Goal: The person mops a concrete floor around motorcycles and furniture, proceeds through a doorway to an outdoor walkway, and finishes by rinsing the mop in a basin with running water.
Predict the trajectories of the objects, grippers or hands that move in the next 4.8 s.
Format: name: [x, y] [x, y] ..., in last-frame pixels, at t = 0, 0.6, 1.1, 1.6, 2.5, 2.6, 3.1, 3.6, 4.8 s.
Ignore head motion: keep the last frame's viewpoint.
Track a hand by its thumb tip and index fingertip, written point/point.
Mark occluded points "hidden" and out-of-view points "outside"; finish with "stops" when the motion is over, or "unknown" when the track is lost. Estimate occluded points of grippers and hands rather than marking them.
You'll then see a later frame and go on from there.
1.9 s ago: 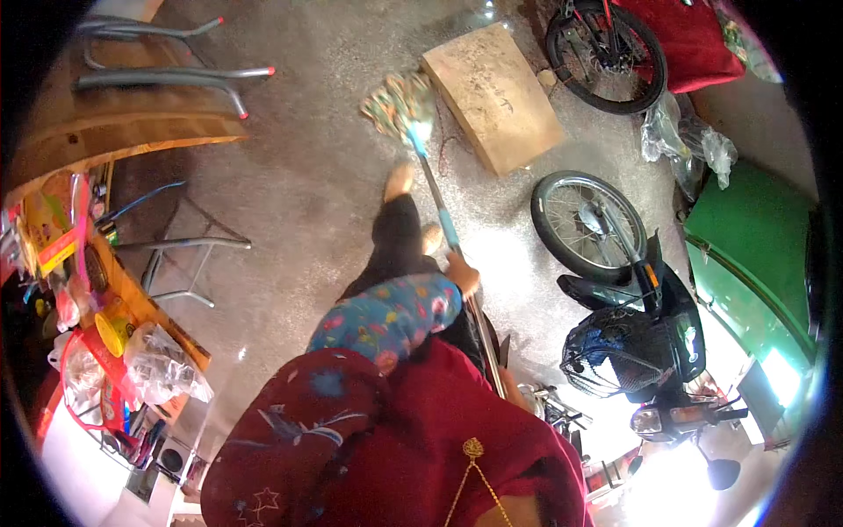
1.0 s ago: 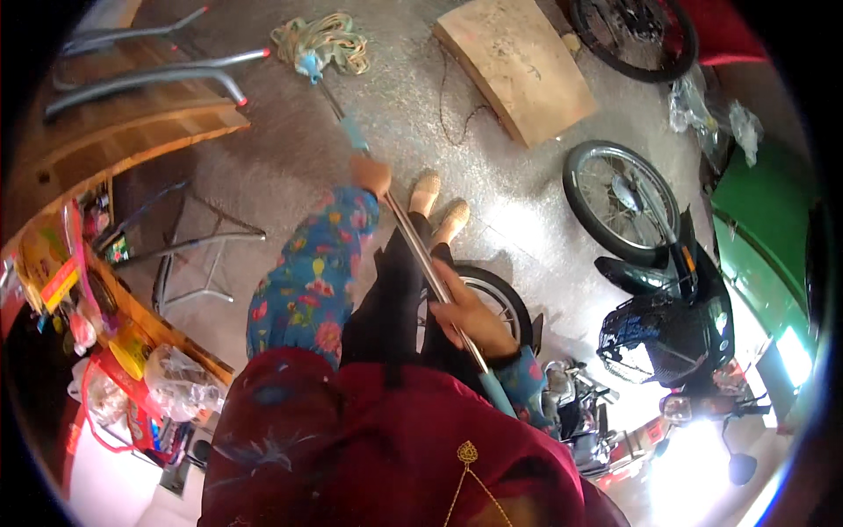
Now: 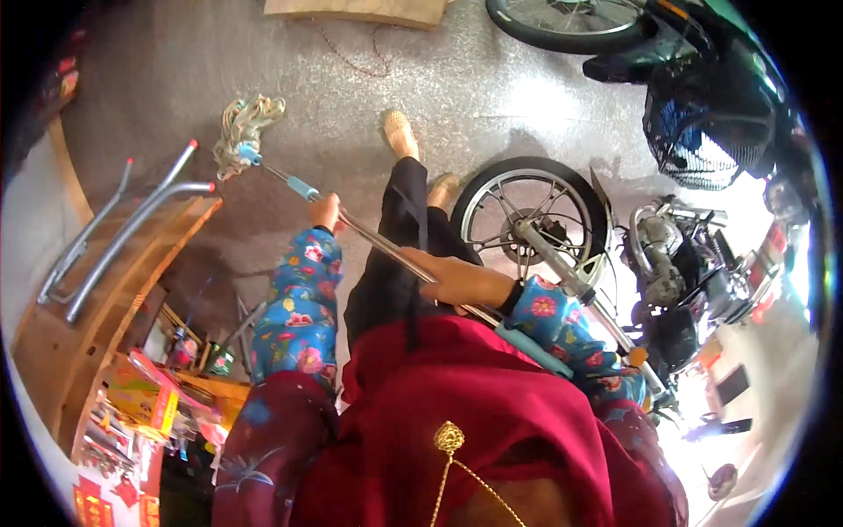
string mop with metal and blue handle: [303, 190] [537, 194] [541, 166] [591, 163] [531, 223] [553, 212] [562, 207] [466, 302] [463, 327]
left hand: [341, 193]/[343, 203] [552, 227]/[543, 235] [517, 198]/[507, 191] [556, 181]/[547, 167] [490, 258]/[489, 241] [509, 238]/[508, 222] [534, 233]/[526, 217] [476, 317]/[466, 315] [476, 325]/[468, 322]
right hand: [433, 290]/[413, 248] [585, 383]/[590, 341] [524, 347]/[534, 312] [552, 312]/[559, 284] [499, 391]/[489, 362] [521, 374]/[511, 346] [527, 357]/[528, 330] [492, 413]/[498, 390] [500, 414]/[501, 395]

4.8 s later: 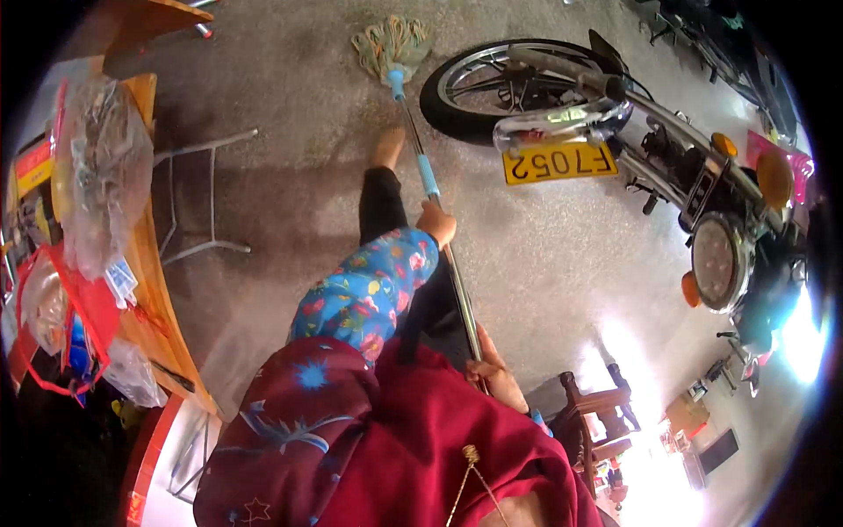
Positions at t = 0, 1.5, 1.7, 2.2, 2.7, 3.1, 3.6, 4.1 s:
string mop with metal and blue handle: [428, 177] [465, 314] [494, 345] [368, 265] [436, 328] [343, 289] [431, 329] [525, 349]
left hand: [448, 216]/[436, 213] [487, 323]/[477, 319] [518, 355]/[505, 350] [404, 255]/[403, 259] [472, 334]/[463, 335] [382, 272]/[372, 273] [460, 320]/[449, 318] [549, 351]/[537, 348]
right hand: [474, 368]/[479, 330] [523, 438]/[522, 414] [543, 461]/[545, 436] [460, 376]/[454, 349] [513, 439]/[513, 412] [445, 380]/[439, 351] [523, 415]/[514, 392] [584, 446]/[583, 423]

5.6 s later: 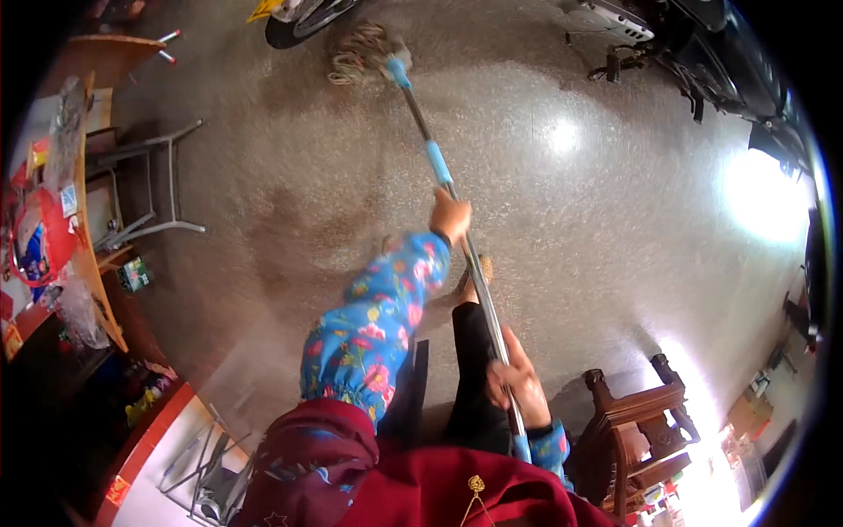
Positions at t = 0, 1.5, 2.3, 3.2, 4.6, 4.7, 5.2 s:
string mop with metal and blue handle: [439, 163] [488, 28] [561, 125] [555, 360] [551, 225] [508, 221] [607, 278]
left hand: [456, 205]/[441, 196] [467, 61]/[454, 66] [531, 176]/[519, 155] [540, 403]/[531, 386] [598, 251]/[577, 256] [547, 221]/[530, 230] [651, 268]/[644, 270]
right hand: [495, 373]/[499, 331] [491, 155]/[494, 136] [553, 307]/[546, 278] [542, 508]/[552, 480] [688, 350]/[676, 316] [663, 317]/[644, 283] [738, 335]/[727, 312]

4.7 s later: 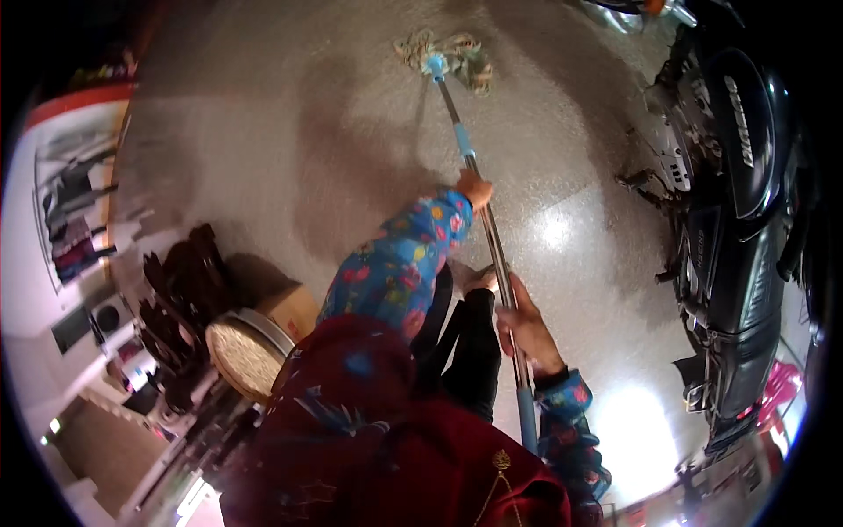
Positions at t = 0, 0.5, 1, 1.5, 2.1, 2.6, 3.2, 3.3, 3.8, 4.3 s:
string mop with metal and blue handle: [464, 141] [483, 269] [357, 133] [401, 223] [423, 245] [390, 192] [434, 230] [423, 209] [366, 149] [423, 233]
left hand: [486, 188]/[469, 184] [521, 309]/[514, 306] [406, 157]/[398, 158] [443, 233]/[448, 235] [475, 262]/[460, 260] [438, 202]/[430, 204] [468, 257]/[457, 256] [462, 235]/[449, 235] [436, 171]/[425, 173] [475, 248]/[464, 251]
right hand: [501, 315]/[510, 282] [547, 428]/[552, 400] [436, 248]/[439, 225] [493, 390]/[498, 341] [543, 415]/[534, 394] [474, 336]/[466, 320] [511, 410]/[524, 386] [497, 392]/[511, 368] [434, 287]/[440, 269] [528, 372]/[536, 347]

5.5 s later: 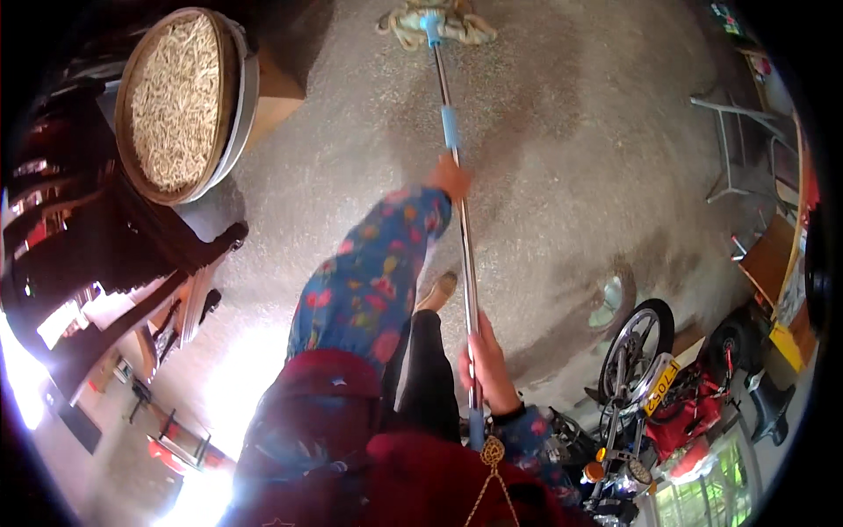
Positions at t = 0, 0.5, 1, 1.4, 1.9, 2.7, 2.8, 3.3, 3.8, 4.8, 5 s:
string mop with metal and blue handle: [450, 129] [434, 272] [313, 101] [358, 207] [310, 286] [160, 233] [158, 230] [112, 209] [93, 149] [43, 147] [41, 130]
left hand: [460, 172]/[446, 166] [457, 306]/[441, 291] [353, 125]/[338, 131] [392, 241]/[378, 238] [347, 308]/[340, 307] [214, 243]/[212, 243] [222, 271]/[219, 266] [157, 212]/[160, 219] [121, 133]/[125, 132] [91, 82]/[87, 93] [87, 59]/[86, 68]
right hand: [471, 339]/[470, 316] [478, 440]/[481, 419] [380, 268]/[381, 250] [420, 393]/[424, 371] [383, 436]/[388, 414] [201, 339]/[207, 323] [210, 371]/[220, 347] [132, 292]/[139, 268] [90, 161]/[98, 151] unknown

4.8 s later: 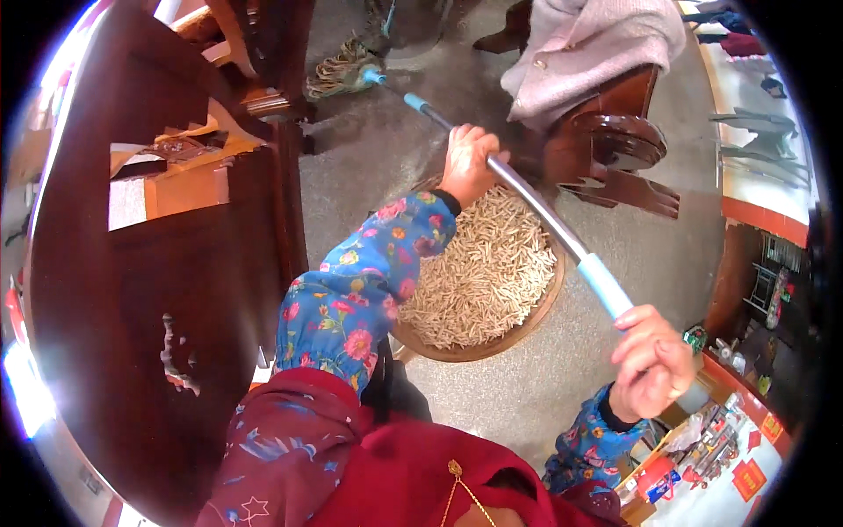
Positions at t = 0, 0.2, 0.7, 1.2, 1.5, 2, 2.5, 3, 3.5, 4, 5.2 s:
string mop with metal and blue handle: [419, 104] [468, 99] [458, 93] [392, 159] [479, 114] [467, 152] [345, 293] [379, 409] [390, 391] [358, 328] [339, 433]
left hand: [502, 159]/[489, 158] [546, 154]/[532, 153] [551, 160]/[523, 153] [520, 192]/[500, 198] [573, 160]/[553, 162] [568, 187]/[555, 182] [465, 271]/[458, 270] [424, 400]/[419, 401] [422, 442]/[420, 440] [373, 348]/[370, 347] [352, 466]/[348, 465]
right hand: [656, 375]/[652, 346] [664, 404]/[668, 381] [646, 392]/[680, 351] [781, 372]/[785, 325] [723, 389]/[723, 361] unknown

